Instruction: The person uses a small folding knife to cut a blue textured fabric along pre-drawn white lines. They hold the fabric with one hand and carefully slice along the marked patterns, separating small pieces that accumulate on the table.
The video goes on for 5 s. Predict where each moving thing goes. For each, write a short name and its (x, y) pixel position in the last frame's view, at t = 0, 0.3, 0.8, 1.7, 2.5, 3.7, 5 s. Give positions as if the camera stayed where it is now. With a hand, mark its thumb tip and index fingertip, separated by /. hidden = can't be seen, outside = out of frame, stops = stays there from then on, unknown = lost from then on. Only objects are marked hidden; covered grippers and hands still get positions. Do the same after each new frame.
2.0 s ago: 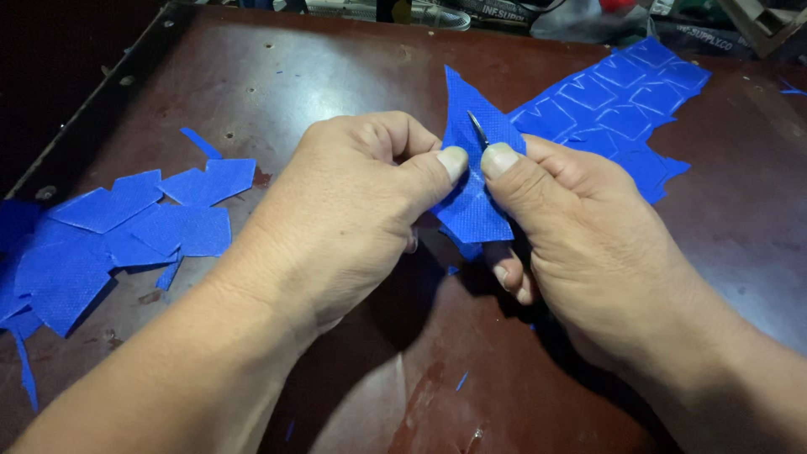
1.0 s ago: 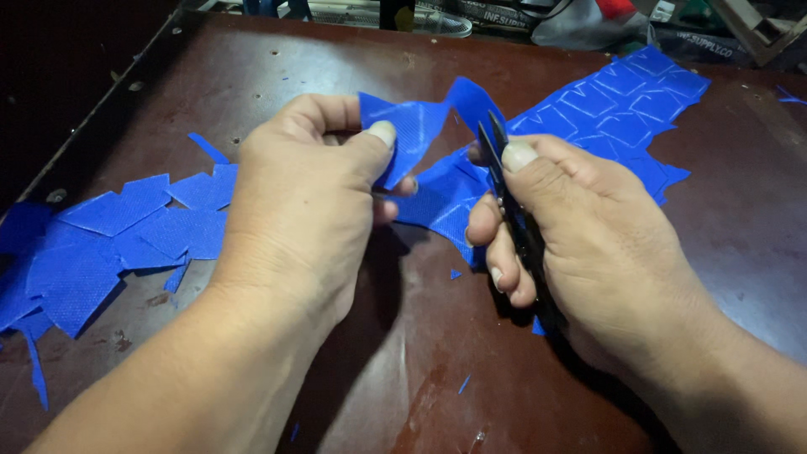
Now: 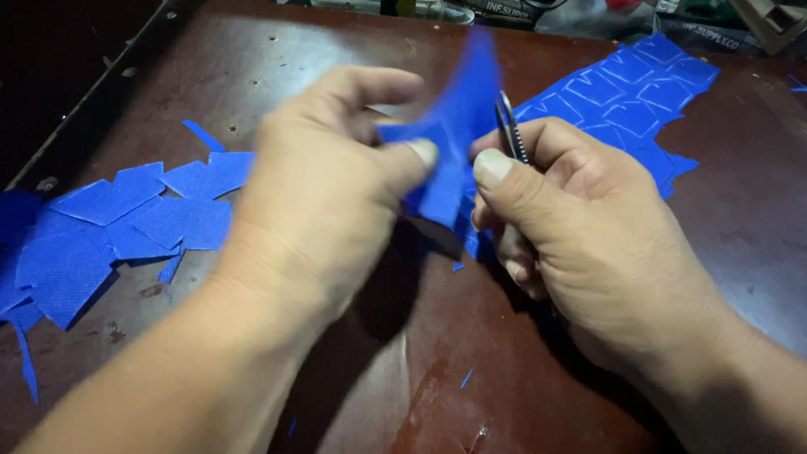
black thread snips: (517, 158) (558, 167) (520, 215) (497, 213) (498, 212) (499, 219) (500, 229)
small blue fabric piece: (444, 149) (496, 141) (434, 86) (446, 84) (465, 99) (445, 107) (425, 107)
left hand: (434, 153)/(425, 88) (485, 149)/(462, 159) (407, 124)/(410, 115) (415, 105)/(401, 115) (432, 122)/(421, 129) (411, 113)/(404, 106) (397, 113)/(401, 104)
right hand: (481, 155)/(476, 164) (494, 155)/(513, 161) (509, 141)/(449, 149) (476, 153)/(449, 198) (473, 158)/(451, 197) (470, 155)/(446, 205) (477, 170)/(426, 202)

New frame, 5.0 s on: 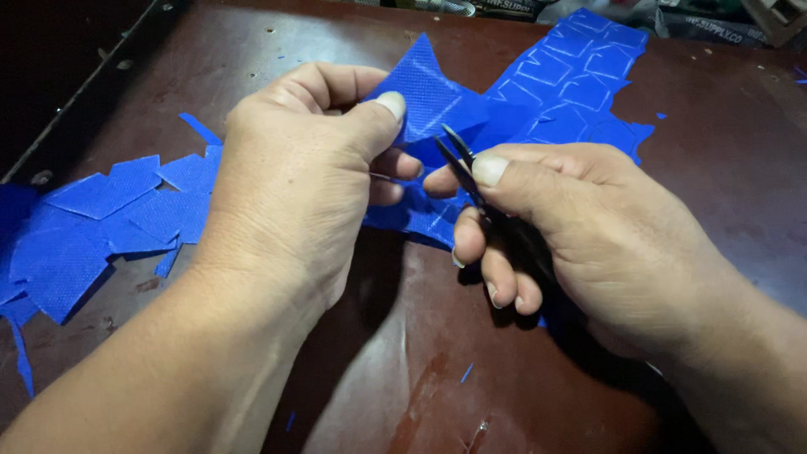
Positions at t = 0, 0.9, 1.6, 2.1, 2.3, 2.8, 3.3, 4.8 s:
black thread snips: (502, 221) (484, 221) (470, 203) (468, 202) (466, 199) (485, 209) (509, 215) (521, 214)
small blue fabric piece: (426, 96) (435, 102) (451, 116) (452, 114) (453, 117) (430, 98) (405, 70) (444, 108)
left hand: (397, 103)/(401, 93) (405, 80)/(389, 97) (424, 91)/(405, 110) (424, 84)/(405, 111) (426, 87)/(407, 111) (404, 79)/(389, 94) (403, 103)/(376, 72) (442, 108)/(406, 111)
right hand: (479, 160)/(427, 194) (463, 168)/(427, 218) (459, 166)/(435, 221) (455, 171)/(437, 221) (452, 171)/(436, 225) (466, 164)/(447, 219) (484, 149)/(443, 193) (498, 139)/(489, 198)

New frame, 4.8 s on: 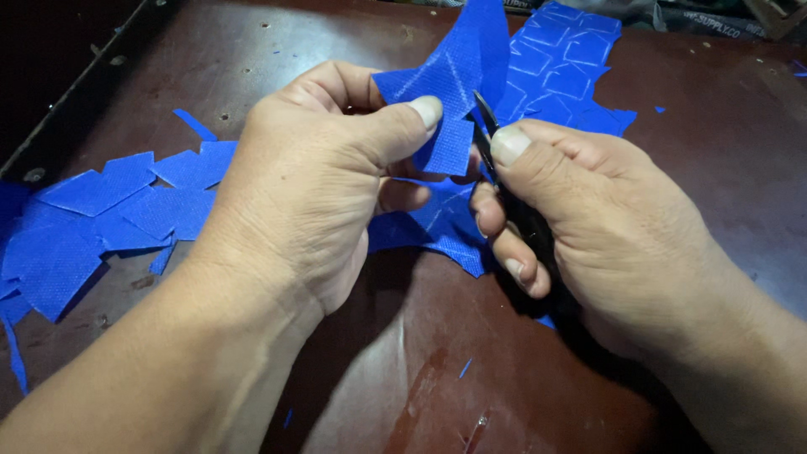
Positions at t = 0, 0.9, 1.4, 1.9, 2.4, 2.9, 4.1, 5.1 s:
black thread snips: (520, 208) (520, 207) (519, 210) (519, 212) (521, 211) (521, 211) (549, 188) (566, 177)
small blue fabric piece: (441, 101) (460, 118) (461, 123) (462, 125) (463, 132) (468, 142) (442, 130) (478, 207)
left hand: (439, 101)/(402, 104) (458, 124)/(431, 112) (454, 107)/(422, 126) (447, 105)/(425, 125) (452, 93)/(432, 130) (460, 101)/(435, 134) (432, 102)/(414, 122) (509, 177)/(489, 150)
right hand: (496, 132)/(487, 192) (493, 128)/(494, 186) (491, 131)/(503, 192) (494, 133)/(495, 187) (493, 134)/(487, 190) (495, 129)/(500, 194) (540, 111)/(505, 143) (498, 146)/(527, 140)

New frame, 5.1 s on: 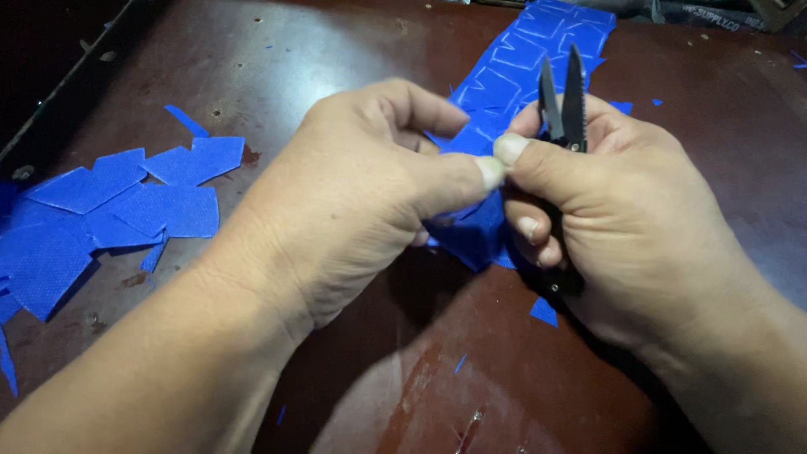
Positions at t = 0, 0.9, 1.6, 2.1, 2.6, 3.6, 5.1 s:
black thread snips: (561, 170) (511, 203) (511, 201) (509, 201) (508, 202) (513, 203) (517, 200)
small blue fabric piece: (473, 202) (415, 81) (435, 101) (435, 101) (435, 99) (445, 123) (426, 109)
left hand: (503, 171)/(484, 144) (406, 80)/(390, 95) (421, 102)/(410, 111) (424, 103)/(413, 113) (430, 102)/(411, 110) (456, 129)/(435, 130) (421, 85)/(406, 108)
right hand: (492, 139)/(522, 133) (493, 119)/(447, 168) (495, 122)/(454, 170) (491, 124)/(457, 171) (489, 122)/(458, 173) (492, 119)/(488, 185) (501, 117)/(451, 156)

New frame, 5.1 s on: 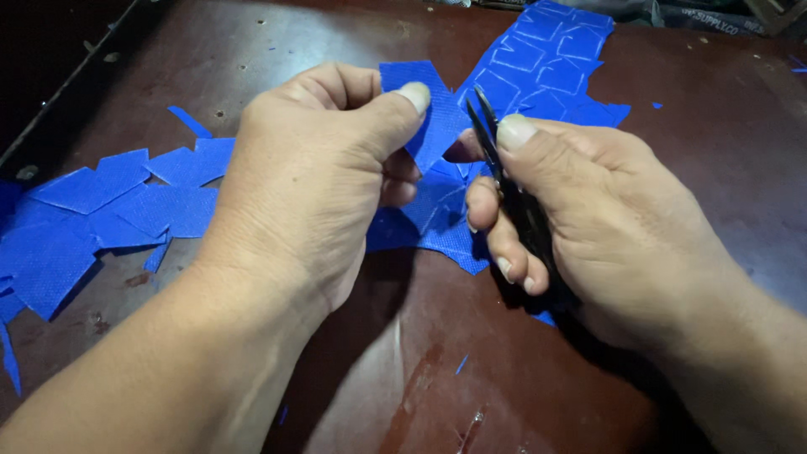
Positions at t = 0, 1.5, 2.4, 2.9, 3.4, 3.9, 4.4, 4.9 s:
black thread snips: (518, 202) (523, 198) (523, 204) (526, 208) (530, 196) (508, 196) (520, 176) (576, 139)
small blue fabric piece: (429, 111) (407, 95) (441, 108) (455, 125) (446, 106) (311, 130) (220, 153) (159, 193)
long blue fabric strip with white markings: (527, 106) (527, 106) (527, 106) (527, 106) (527, 106) (527, 106) (527, 106) (495, 123)
left hand: (423, 86)/(408, 109) (402, 89)/(384, 98) (439, 108)/(423, 105) (453, 115)/(438, 112) (451, 116)/(440, 103) (310, 144)/(303, 121) (142, 176)/(173, 150) (450, 246)/(376, 216)
right hand: (503, 119)/(453, 157) (512, 110)/(461, 152) (512, 114)/(476, 202) (513, 114)/(482, 186) (528, 96)/(479, 162) (486, 143)/(439, 133) (526, 136)/(466, 132) (538, 156)/(527, 129)

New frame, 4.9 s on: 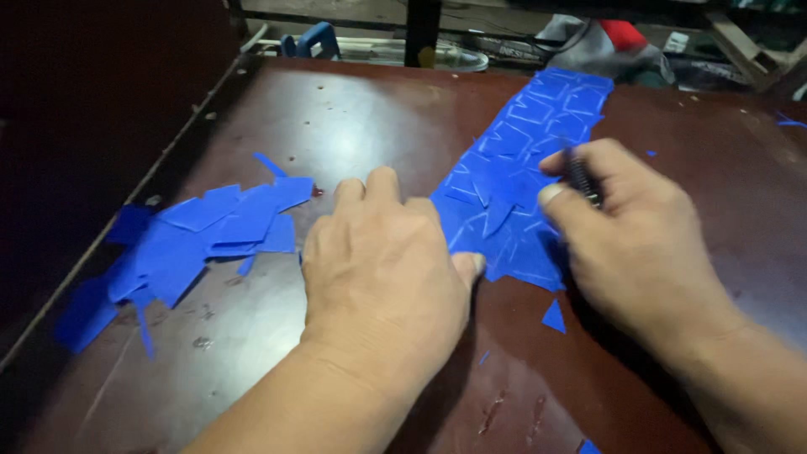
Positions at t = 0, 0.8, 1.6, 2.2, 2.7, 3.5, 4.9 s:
black thread snips: (583, 183) hidden (585, 180) (632, 166) (679, 164) (680, 175) hidden
long blue fabric strip with white markings: (520, 170) (532, 170) (533, 173) (504, 156) (600, 122) (529, 185) (471, 151)
left hand: (482, 264)/(423, 238) (435, 202)/(459, 203) (447, 189)/(441, 194) (424, 180)/(434, 157) (603, 179)/(567, 207) (491, 247)/(484, 249) (435, 204)/(452, 158)
right hand: (553, 195)/(545, 175) (559, 201)/(542, 157) (573, 195)/(574, 124) (613, 160)/(637, 141) (655, 144)/(658, 138) (626, 147)/(624, 125) (562, 197)/(540, 155)

